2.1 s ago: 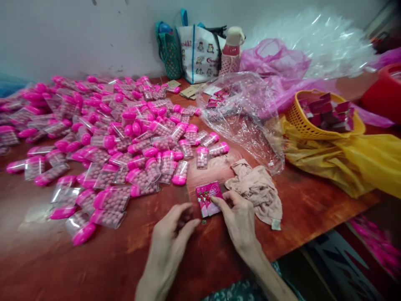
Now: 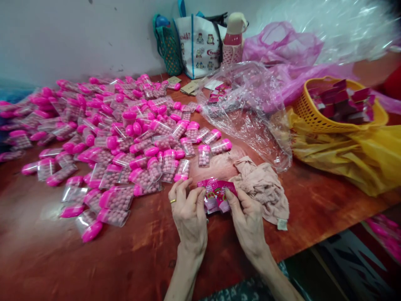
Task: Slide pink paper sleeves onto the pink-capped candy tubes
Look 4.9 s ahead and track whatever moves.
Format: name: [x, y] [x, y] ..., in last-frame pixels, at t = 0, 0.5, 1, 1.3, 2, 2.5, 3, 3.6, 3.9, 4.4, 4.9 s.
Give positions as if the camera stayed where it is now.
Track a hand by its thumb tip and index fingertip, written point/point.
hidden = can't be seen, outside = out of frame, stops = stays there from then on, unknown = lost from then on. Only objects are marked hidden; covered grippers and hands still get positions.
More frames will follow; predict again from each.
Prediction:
pink printed sleeve: [216, 196] [209, 206] [198, 220] [191, 213] [185, 217] [178, 219] [159, 230] [135, 222] [130, 225] stops
pink-capped candy tube: [182, 171] [182, 171] [182, 171] [182, 171] [182, 171] [182, 171] [182, 171] [169, 192] [169, 196] [170, 201] [161, 219]
left hand: [203, 193]/[206, 190] [202, 197]/[205, 202] [198, 202]/[195, 203] [188, 199]/[184, 211] [185, 224]/[176, 226] [179, 222]/[180, 221] [144, 217]/[145, 221] [118, 216]/[113, 217] [113, 220]/[108, 222] [114, 218]/[108, 220] [112, 221]/[107, 223]
right hand: [228, 193]/[227, 206] [204, 216]/[205, 213] [202, 210]/[204, 229] [194, 214]/[198, 222] [198, 213]/[203, 232] [189, 219]/[195, 239] [173, 225]/[178, 239] [178, 222]/[161, 202] [178, 215]/[157, 201] [171, 210]/[157, 192] [139, 236]/[148, 222]

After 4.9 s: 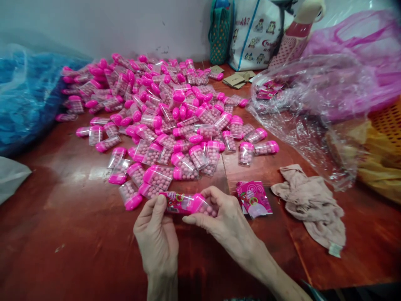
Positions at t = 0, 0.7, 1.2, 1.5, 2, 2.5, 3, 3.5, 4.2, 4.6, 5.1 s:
pink printed sleeve: [178, 203] [184, 199] [185, 193] [185, 192] [188, 191] [189, 189] [190, 191] [195, 189] [183, 186] [192, 187] [193, 189]
left hand: [163, 197]/[158, 197] [181, 197]/[170, 182] [198, 200]/[200, 192] [195, 200]/[200, 192] [196, 204]/[197, 197] [199, 199]/[204, 199] [201, 200]/[201, 193] [206, 202]/[210, 208] [192, 198]/[198, 192] [197, 198]/[208, 196] [198, 201]/[209, 194]
right hand: [189, 219]/[194, 207] [193, 218]/[202, 208] [199, 220]/[196, 216] [196, 221]/[200, 218] [192, 225]/[198, 225] [195, 216]/[204, 217] [193, 219]/[201, 221] [197, 214]/[204, 219] [197, 229]/[199, 217] [207, 218]/[200, 208] [204, 217]/[198, 214]

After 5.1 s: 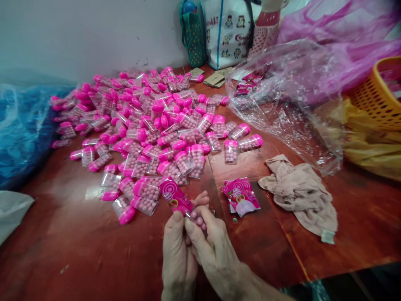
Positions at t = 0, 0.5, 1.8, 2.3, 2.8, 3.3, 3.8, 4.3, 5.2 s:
pink printed sleeve: [175, 196] [174, 195] [179, 205] hidden hidden hidden hidden hidden hidden
pink printed sleeve: [242, 196] [242, 196] [242, 196] [242, 196] [242, 196] [242, 196] [242, 193] [243, 194] [227, 212]
left hand: [180, 208]/[194, 199] [175, 203]/[186, 197] [183, 219]/[193, 209] unknown
right hand: [188, 223]/[184, 220] [190, 230]/[186, 214] [184, 218]/[188, 247] [294, 189]/[296, 176] [313, 198]/[303, 187] [327, 189]/[310, 191] [252, 197]/[251, 206] [267, 194]/[257, 195] [236, 220]/[243, 243]

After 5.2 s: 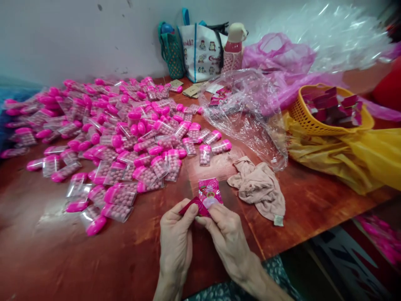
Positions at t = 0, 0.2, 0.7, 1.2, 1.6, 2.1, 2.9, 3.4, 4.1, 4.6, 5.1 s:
pink printed sleeve: [195, 207] [193, 210] [190, 214] [187, 218] [187, 214] [186, 215] [184, 214] [164, 217] [144, 213] [150, 215] [155, 218]
left hand: [200, 205]/[197, 202] [198, 206]/[194, 204] [194, 208]/[194, 209] [187, 209]/[186, 212] [183, 210]/[174, 205] [180, 214]/[175, 207] [185, 220]/[184, 214] [158, 211]/[155, 208] [135, 208]/[137, 208] [145, 208]/[144, 208] [145, 209]/[149, 208]
right hand: [202, 214]/[208, 233] [201, 214]/[207, 237] [197, 218]/[197, 238] [195, 218]/[197, 231] [197, 213]/[202, 234] [185, 226]/[190, 218] [194, 216]/[197, 234] [198, 191]/[203, 205] [150, 224]/[156, 214] [148, 238]/[148, 220] [155, 229]/[160, 233]

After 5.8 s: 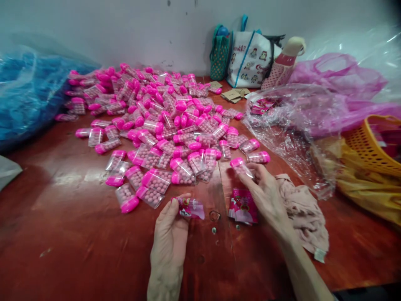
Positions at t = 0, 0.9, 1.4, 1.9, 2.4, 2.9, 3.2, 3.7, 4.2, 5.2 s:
pink printed sleeve: [190, 207] [187, 206] [186, 207] [183, 197] [189, 198] [188, 195] [193, 194] [195, 191] [195, 192] [226, 194]
pink-capped candy tube: [242, 170] [213, 219] [210, 223] [204, 216] [208, 223] [202, 217] [205, 220] [203, 212] [203, 213] [222, 230]
left hand: [179, 197]/[182, 195] [182, 196]/[188, 192] [186, 198]/[187, 193] [184, 201]/[193, 195] [194, 210]/[205, 203] [189, 201]/[203, 198] [202, 204]/[210, 201] [200, 202]/[205, 196] [198, 202]/[203, 198] [223, 215]/[228, 206]
right hand: [245, 174]/[245, 167] [222, 229]/[218, 210] [219, 232]/[215, 210] [215, 229]/[212, 206] [213, 235]/[211, 209] [211, 227]/[203, 209] [209, 229]/[206, 202] [209, 226]/[212, 197] [211, 221]/[211, 195] [226, 200]/[222, 203]

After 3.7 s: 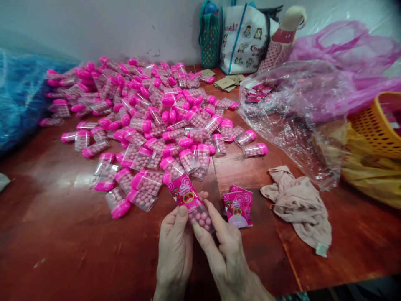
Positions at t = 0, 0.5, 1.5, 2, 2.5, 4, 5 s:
pink printed sleeve: [185, 193] [185, 194] [218, 194] [225, 194] [232, 200] [211, 194] [205, 195]
pink-capped candy tube: [197, 212] [198, 213] [219, 229] [215, 212] [220, 215] [227, 218] [218, 220]
left hand: [190, 206]/[195, 197] [187, 206]/[194, 200] [215, 218]/[221, 208] [218, 218]/[220, 217] [223, 221]/[223, 215] [223, 208]/[225, 202] [207, 212]/[213, 204]
right hand: [200, 230]/[204, 199] [201, 226]/[202, 197] [217, 202]/[213, 205] [214, 205]/[217, 210] [214, 203]/[221, 212] [228, 233]/[221, 205] [218, 233]/[208, 219]

